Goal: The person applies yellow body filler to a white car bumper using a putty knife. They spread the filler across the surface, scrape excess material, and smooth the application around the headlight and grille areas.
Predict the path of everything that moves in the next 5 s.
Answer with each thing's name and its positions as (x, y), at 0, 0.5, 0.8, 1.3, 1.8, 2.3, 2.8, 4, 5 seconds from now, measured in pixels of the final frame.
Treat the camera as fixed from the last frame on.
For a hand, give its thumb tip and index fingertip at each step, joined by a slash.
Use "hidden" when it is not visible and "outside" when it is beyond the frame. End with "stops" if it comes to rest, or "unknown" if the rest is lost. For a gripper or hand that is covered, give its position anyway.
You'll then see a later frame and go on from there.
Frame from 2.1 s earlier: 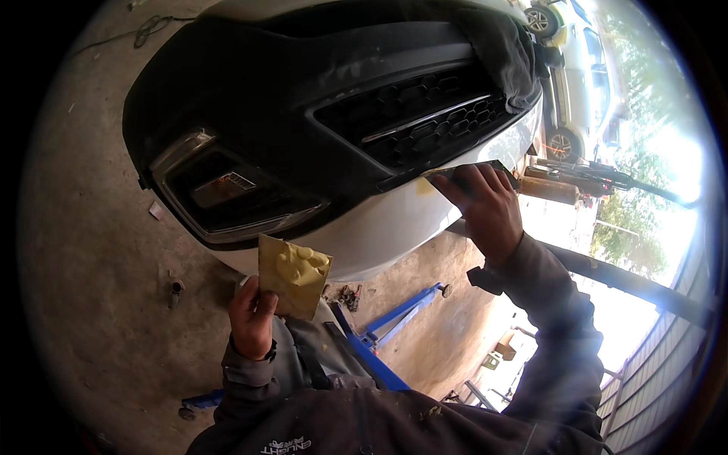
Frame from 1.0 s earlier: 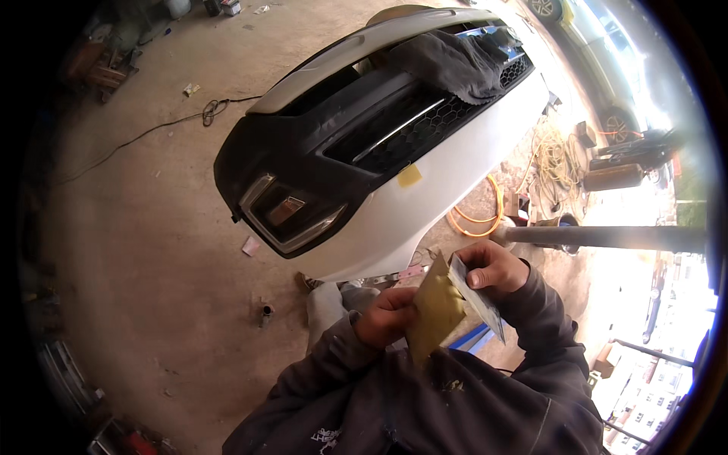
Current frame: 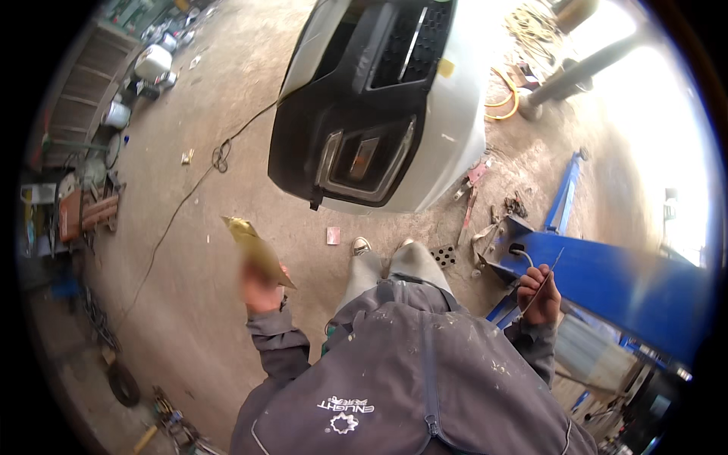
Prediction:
metal plate with yellow body filler: (257, 250) (272, 300) (285, 301) (230, 292) (216, 213) (254, 180) (248, 160) (251, 155) (249, 152)
flat metal putty knife: (541, 284) (466, 302) (367, 331) (253, 316) (342, 272) (369, 240) (342, 212) (336, 204) (340, 205)
left hand: (251, 261)/(253, 242) (265, 323)/(266, 303) (268, 318)/(273, 302) (213, 301)/(219, 297) (208, 218)/(214, 205) (255, 181)/(259, 180) (246, 165)/(248, 152) (250, 162)/(253, 147) (249, 159)/(251, 145)
right hand: (552, 270)/(546, 270) (479, 304)/(475, 289) (386, 341)/(367, 339) (260, 334)/(238, 324) (352, 280)/(358, 267) (369, 247)/(383, 242) (348, 221)/(341, 214) (342, 213)/(336, 207) (347, 214)/(339, 206)

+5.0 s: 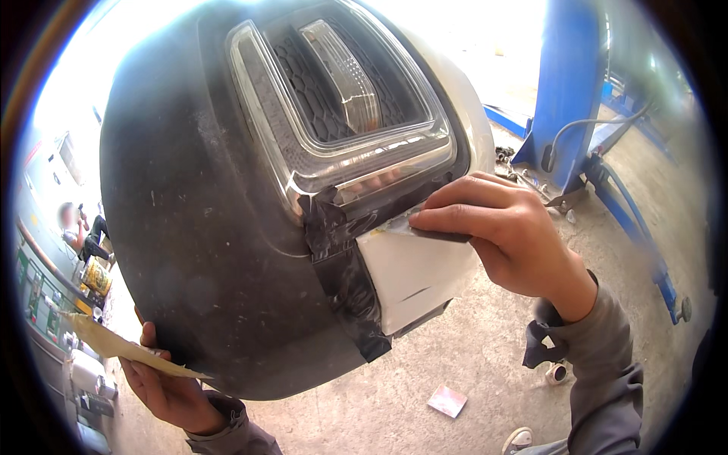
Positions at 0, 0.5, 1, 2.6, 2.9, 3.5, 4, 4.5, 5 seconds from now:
metal plate with yellow body filler: (127, 348) (127, 349) (125, 344) (131, 335) (191, 452) (418, 366) (373, 396) (329, 410) (316, 419)
flat metal putty knife: (423, 226) (420, 232) (444, 260) (425, 287) (488, 314) (485, 342) (460, 360) (439, 292) (432, 324)
left hand: (134, 365)/(124, 331) (135, 367)/(123, 329) (130, 360)/(125, 324) (137, 355)/(128, 319) (205, 433)/(197, 398) (397, 389)/(400, 384) (350, 406)/(352, 404) (293, 410)/(293, 393) (285, 413)/(296, 405)
right hand: (463, 223)/(428, 219) (457, 239)/(422, 227) (460, 278)/(435, 263) (424, 314)/(398, 302) (495, 327)/(493, 289) (488, 358)/(487, 348) (467, 366)/(459, 346) (452, 311)/(427, 299) (422, 353)/(410, 338)

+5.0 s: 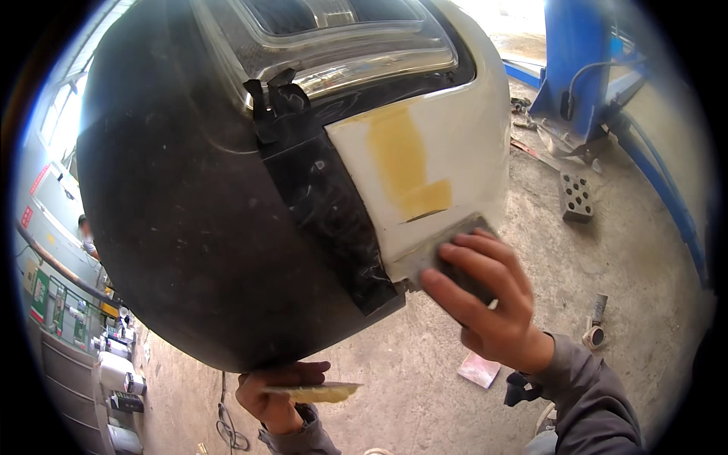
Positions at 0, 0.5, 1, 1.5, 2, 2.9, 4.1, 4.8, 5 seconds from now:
metal plate with yellow body filler: (315, 391) (309, 385) (296, 383) (285, 379) (282, 373) (294, 371) (286, 387) (301, 393) (299, 394)
flat metal putty knife: (452, 259) (434, 257) (460, 261) (472, 241) (482, 237) (431, 265) (425, 123) (399, 105) (397, 108)
left hand: (275, 383)/(295, 374) (270, 378)/(275, 359) (266, 377)/(264, 353) (265, 372)/(267, 352) (262, 377)/(251, 346) (273, 375)/(270, 350) (266, 377)/(266, 353) (271, 381)/(274, 364) (269, 382)/(275, 368)
right hand: (443, 300)/(423, 276) (420, 293)/(398, 274) (442, 291)/(429, 273) (456, 270)/(441, 250) (465, 262)/(455, 239) (422, 294)/(400, 280) (471, 141)/(380, 121) (457, 103)/(385, 102) (459, 107)/(386, 107)

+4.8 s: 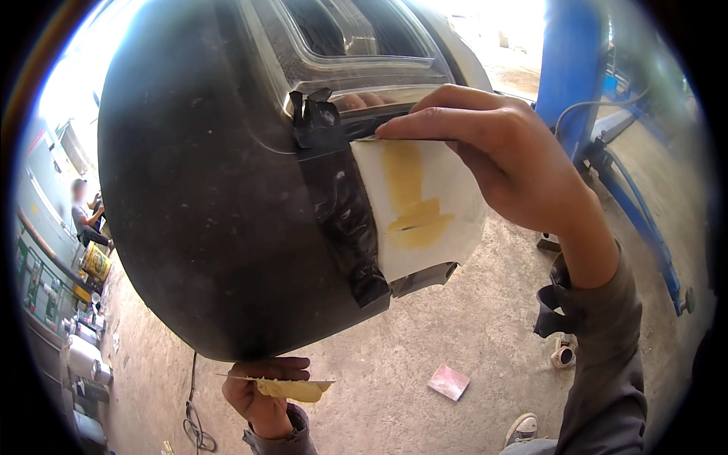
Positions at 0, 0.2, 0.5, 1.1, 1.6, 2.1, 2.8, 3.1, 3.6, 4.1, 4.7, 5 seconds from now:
metal plate with yellow body filler: (286, 387) (283, 388) (281, 389) (272, 384) (406, 370) (403, 337) (306, 351) (256, 361) (256, 360) (253, 362) (355, 387) (398, 347)
flat metal putty knife: (407, 134) (405, 136) (404, 144) (423, 250) (493, 309) (470, 325) (484, 226) (442, 135) (422, 139) (434, 215) (483, 275) (472, 324)
left hand: (258, 373)/(261, 358) (255, 374)/(261, 362) (255, 369)/(273, 368) (255, 370)/(265, 365) (369, 385)/(372, 377) (382, 365)/(383, 358) (289, 374)/(291, 365) (240, 374)/(237, 343) (237, 372)/(243, 352) (240, 376)/(224, 342) (321, 397)/(325, 388) (362, 370)/(370, 365)
right hand: (453, 138)/(397, 130) (454, 141)/(397, 134) (449, 147)/(398, 140) (420, 277)/(397, 260) (501, 327)/(492, 285) (459, 358)/(450, 348) (508, 244)/(486, 216) (482, 150)/(441, 132) (463, 153)/(418, 137) (440, 242)/(414, 222) (499, 292)/(494, 248) (474, 331)/(454, 316)

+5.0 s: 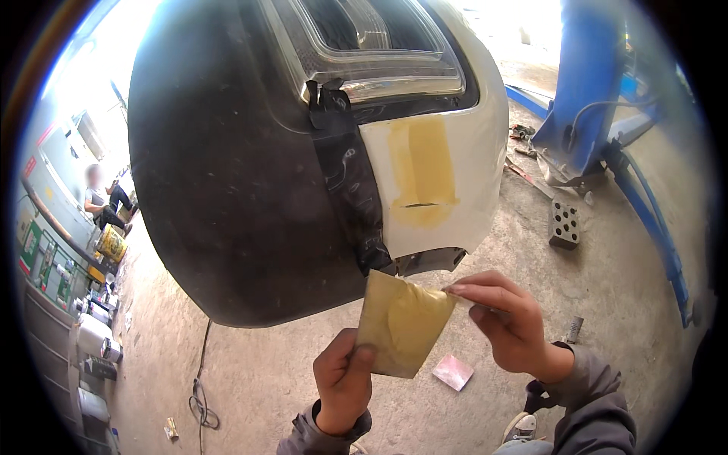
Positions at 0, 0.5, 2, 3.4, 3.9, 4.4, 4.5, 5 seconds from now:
metal plate with yellow body filler: (402, 323) (401, 300) (263, 327) (385, 315) (255, 328) stops
flat metal putty knife: (472, 303) (453, 324) (419, 214) (442, 330) (439, 209) (460, 220) (450, 223) (428, 225)
left hand: (366, 343)/(374, 339) (372, 337)/(373, 324) (247, 349)/(243, 324) (356, 347)/(357, 341) (242, 350)/(239, 322) (244, 352)/(236, 321) (244, 350)/(235, 320) (246, 346)/(244, 322)
right hand: (473, 311)/(454, 293) (438, 359)/(418, 348) (422, 241)/(396, 217) (430, 359)/(411, 351) (449, 239)/(424, 209) (454, 246)/(440, 218) (448, 247)/(433, 220) (419, 250)/(404, 226)

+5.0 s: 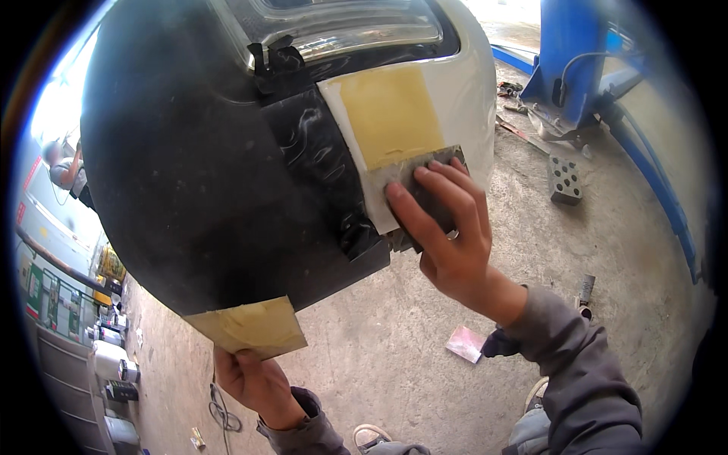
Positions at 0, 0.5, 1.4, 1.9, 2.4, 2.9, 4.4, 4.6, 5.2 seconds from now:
metal plate with yellow body filler: (251, 328) (390, 355) (265, 330) (267, 331) (265, 335) (265, 334) (297, 346) (400, 366) (497, 355)
flat metal putty knife: (421, 189) (498, 229) (380, 57) (377, 74) (401, 115) (413, 195) (463, 189) (497, 229) (518, 317)
left hand: (238, 350)/(234, 323) (344, 364)/(348, 353) (249, 352)/(246, 318) (249, 352)/(245, 321) (253, 359)/(242, 323) (247, 354)/(248, 328) (276, 360)/(278, 320) (366, 361)/(373, 352) (476, 349)/(487, 343)
right hand: (414, 218)/(392, 193) (514, 251)/(504, 208) (425, 65)/(369, 53) (427, 79)/(366, 70) (425, 148)/(379, 112) (417, 223)/(388, 200) (469, 206)/(443, 188) (502, 261)/(488, 229) (521, 297)/(489, 292)

